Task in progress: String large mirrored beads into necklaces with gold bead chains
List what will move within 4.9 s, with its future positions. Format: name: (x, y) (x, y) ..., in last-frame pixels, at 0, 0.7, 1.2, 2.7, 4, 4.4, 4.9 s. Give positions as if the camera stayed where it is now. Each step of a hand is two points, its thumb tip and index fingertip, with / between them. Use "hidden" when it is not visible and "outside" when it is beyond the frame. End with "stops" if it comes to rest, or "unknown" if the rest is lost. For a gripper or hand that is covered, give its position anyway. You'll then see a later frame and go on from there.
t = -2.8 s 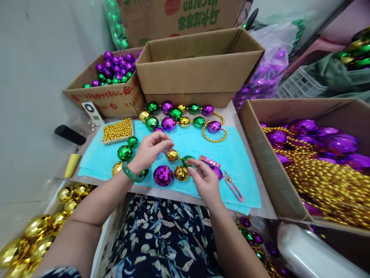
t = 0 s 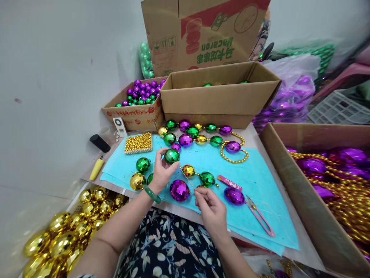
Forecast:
green mirrored bead: (172, 157) (174, 155) (187, 171) (187, 177) (193, 187) (200, 187) (213, 174)
long beading needle: (188, 178) (186, 176) (185, 170) (180, 168) (190, 167) (193, 155) (227, 153)
small gold spacer bead: hidden hidden hidden (165, 147) (191, 164) hidden hidden
left hand: (179, 163)/(169, 150) (179, 164)/(165, 146) (176, 158)/(182, 154) (165, 149)/(167, 146) (191, 158)/(193, 162) (201, 156)/(203, 159) (186, 150)/(186, 149)
right hand: (196, 192)/(194, 195) (195, 187)/(194, 189) (196, 184)/(196, 186) (196, 188)/(196, 191) (203, 186)/(204, 181) (197, 177)/(196, 178) (216, 166)/(217, 168)

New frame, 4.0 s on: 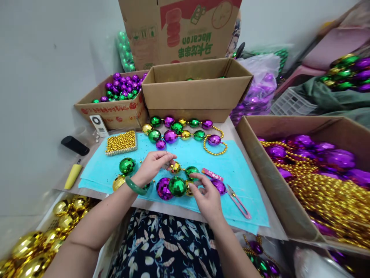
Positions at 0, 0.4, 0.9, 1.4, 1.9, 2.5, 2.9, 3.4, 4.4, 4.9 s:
green mirrored bead: (177, 186) (184, 186) (196, 173) (189, 180) (184, 194) stops
long beading needle: (175, 164) (177, 152) (209, 147) (209, 125) (237, 137) (202, 158) (189, 172) (176, 168) (178, 172) (179, 172)
unfinished large-bead necklace: (165, 188) (165, 188) (165, 188) (165, 188) (149, 182) (143, 179) stops
small gold spacer bead: (174, 163) hidden hidden hidden (194, 186) (194, 186) hidden hidden hidden hidden
left hand: (175, 155)/(177, 159) (184, 152)/(187, 155) (170, 146)/(171, 145) (199, 191)/(196, 174) (165, 188)/(168, 181) (155, 149)/(154, 146) (169, 144)/(161, 145) (160, 139)/(160, 142) (156, 144)/(158, 145) (156, 144)/(157, 145)
right hand: (188, 182)/(189, 176) (182, 173)/(181, 174) (200, 161)/(200, 163) (208, 155)/(208, 156) (235, 171)/(237, 170) (204, 174)/(205, 175) (193, 178)/(192, 179) (187, 181)/(186, 183) (189, 188)/(187, 190) (189, 188)/(187, 190)

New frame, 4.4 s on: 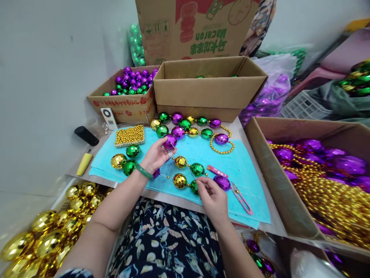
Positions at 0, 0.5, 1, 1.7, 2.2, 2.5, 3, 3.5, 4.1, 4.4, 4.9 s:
purple mirrored bead: (170, 142) (169, 142) (173, 147) (175, 150) (197, 165) (191, 166) (186, 167) (184, 173) (183, 176) (184, 176) (191, 175)
long beading needle: (187, 165) (187, 166) (187, 166) (187, 167) (191, 153) (184, 154) (179, 159) (173, 160) (173, 161) (174, 163) (183, 159)
small gold spacer bead: hidden hidden hidden hidden hidden hidden hidden (163, 141) (162, 143) (165, 147) (186, 164)
left hand: (167, 138)/(169, 139) (167, 138)/(167, 139) (179, 153)/(167, 142) (180, 155)/(168, 144) (155, 138)/(156, 138) (144, 134)/(143, 133) (142, 135)/(142, 135) (162, 141)/(164, 138) (160, 144)/(161, 141) (164, 147)/(163, 143) (185, 160)/(183, 158)
right hand: (197, 181)/(195, 183) (197, 181)/(195, 183) (192, 178)/(191, 178) (194, 178)/(192, 179) (200, 175)/(200, 176) (195, 175)/(195, 177) (191, 175)/(191, 177) (192, 182)/(190, 184) (192, 186)/(190, 188) (192, 185)/(190, 188) (194, 182)/(193, 185)

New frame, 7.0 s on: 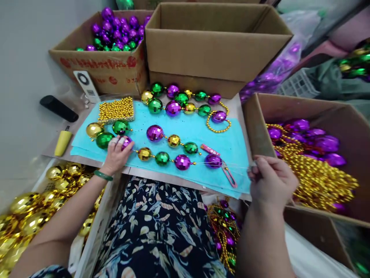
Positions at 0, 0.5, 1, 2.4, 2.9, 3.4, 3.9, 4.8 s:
green mirrored bead: (162, 159) (162, 159) (148, 146) (142, 145) stops
purple mirrored bead: (182, 162) (182, 156) (161, 146) (157, 146) stops
long beading needle: (267, 148) hidden hidden (288, 184) (275, 182) (277, 182) (205, 176) (202, 168)
unfinished large-bead necklace: (124, 144) (128, 149) (125, 153) (118, 154) (113, 154) (117, 151) (118, 153) (119, 146)
left hand: (131, 151)/(133, 143) (185, 171)/(190, 158) (164, 155)/(169, 153) (187, 165)/(191, 163) (179, 168)/(182, 168) (135, 153)/(135, 147) (207, 179)/(207, 179) (177, 157)/(172, 157)
right hand: (256, 157)/(257, 159) (225, 157)/(223, 159) (306, 185)/(302, 186) (285, 184)/(282, 183) (294, 180)/(294, 181) (289, 178)/(287, 181) (208, 173)/(205, 173) (226, 146)/(221, 147)

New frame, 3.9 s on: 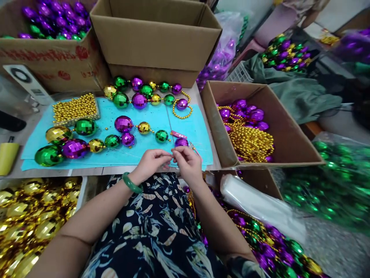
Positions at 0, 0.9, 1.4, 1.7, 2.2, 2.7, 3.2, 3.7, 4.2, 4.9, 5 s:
unfinished large-bead necklace: (75, 148) (73, 151) (71, 151) (72, 151) (72, 153) (91, 147) (96, 144) (86, 148) (95, 145) (104, 145) (104, 144)
bundle of gold bead chains: (252, 143) (252, 143) (252, 143) (252, 143) (252, 143) (252, 143) (252, 143) (252, 143) (257, 142) (255, 136) (255, 138)
left hand: (174, 157)/(175, 159) (147, 145)/(144, 146) (149, 144)/(146, 144) (162, 144)/(161, 147) (163, 129)/(162, 131) (157, 133)/(156, 134) (203, 139)/(208, 130) (237, 141)/(237, 146) (240, 133)/(236, 138) (312, 61)/(310, 69) (361, 34)/(363, 46)
right hand: (174, 152)/(171, 153) (189, 128)/(185, 130) (196, 142)/(193, 141) (202, 133)/(199, 134) (219, 105)/(216, 106) (226, 166)/(225, 167) (314, 114)/(305, 146) unknown

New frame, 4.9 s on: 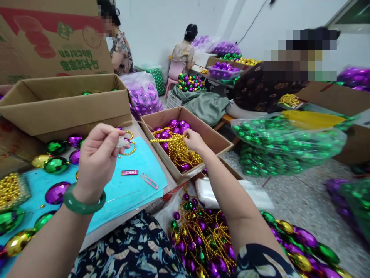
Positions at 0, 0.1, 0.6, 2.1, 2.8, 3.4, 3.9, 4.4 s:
unfinished large-bead necklace: (20, 238) (17, 239) (20, 237) (66, 189) stops
bundle of gold bead chains: (180, 149) (179, 152) (177, 150) (191, 143) (194, 141) (179, 145) (197, 157) (192, 153)
left hand: (121, 133)/(124, 135) (126, 122)/(131, 125) (191, 93)/(193, 101) (182, 132)/(184, 128) (192, 131)/(191, 133) (192, 134)/(192, 130) (191, 142)/(196, 137) (179, 128)/(179, 132)
right hand: (183, 140)/(180, 138) (179, 145)/(177, 141) (179, 124)/(178, 124) (295, 136)/(303, 137) (271, 129)/(265, 134) (185, 137)/(182, 142) (187, 133)/(182, 134) (179, 134)/(178, 136)

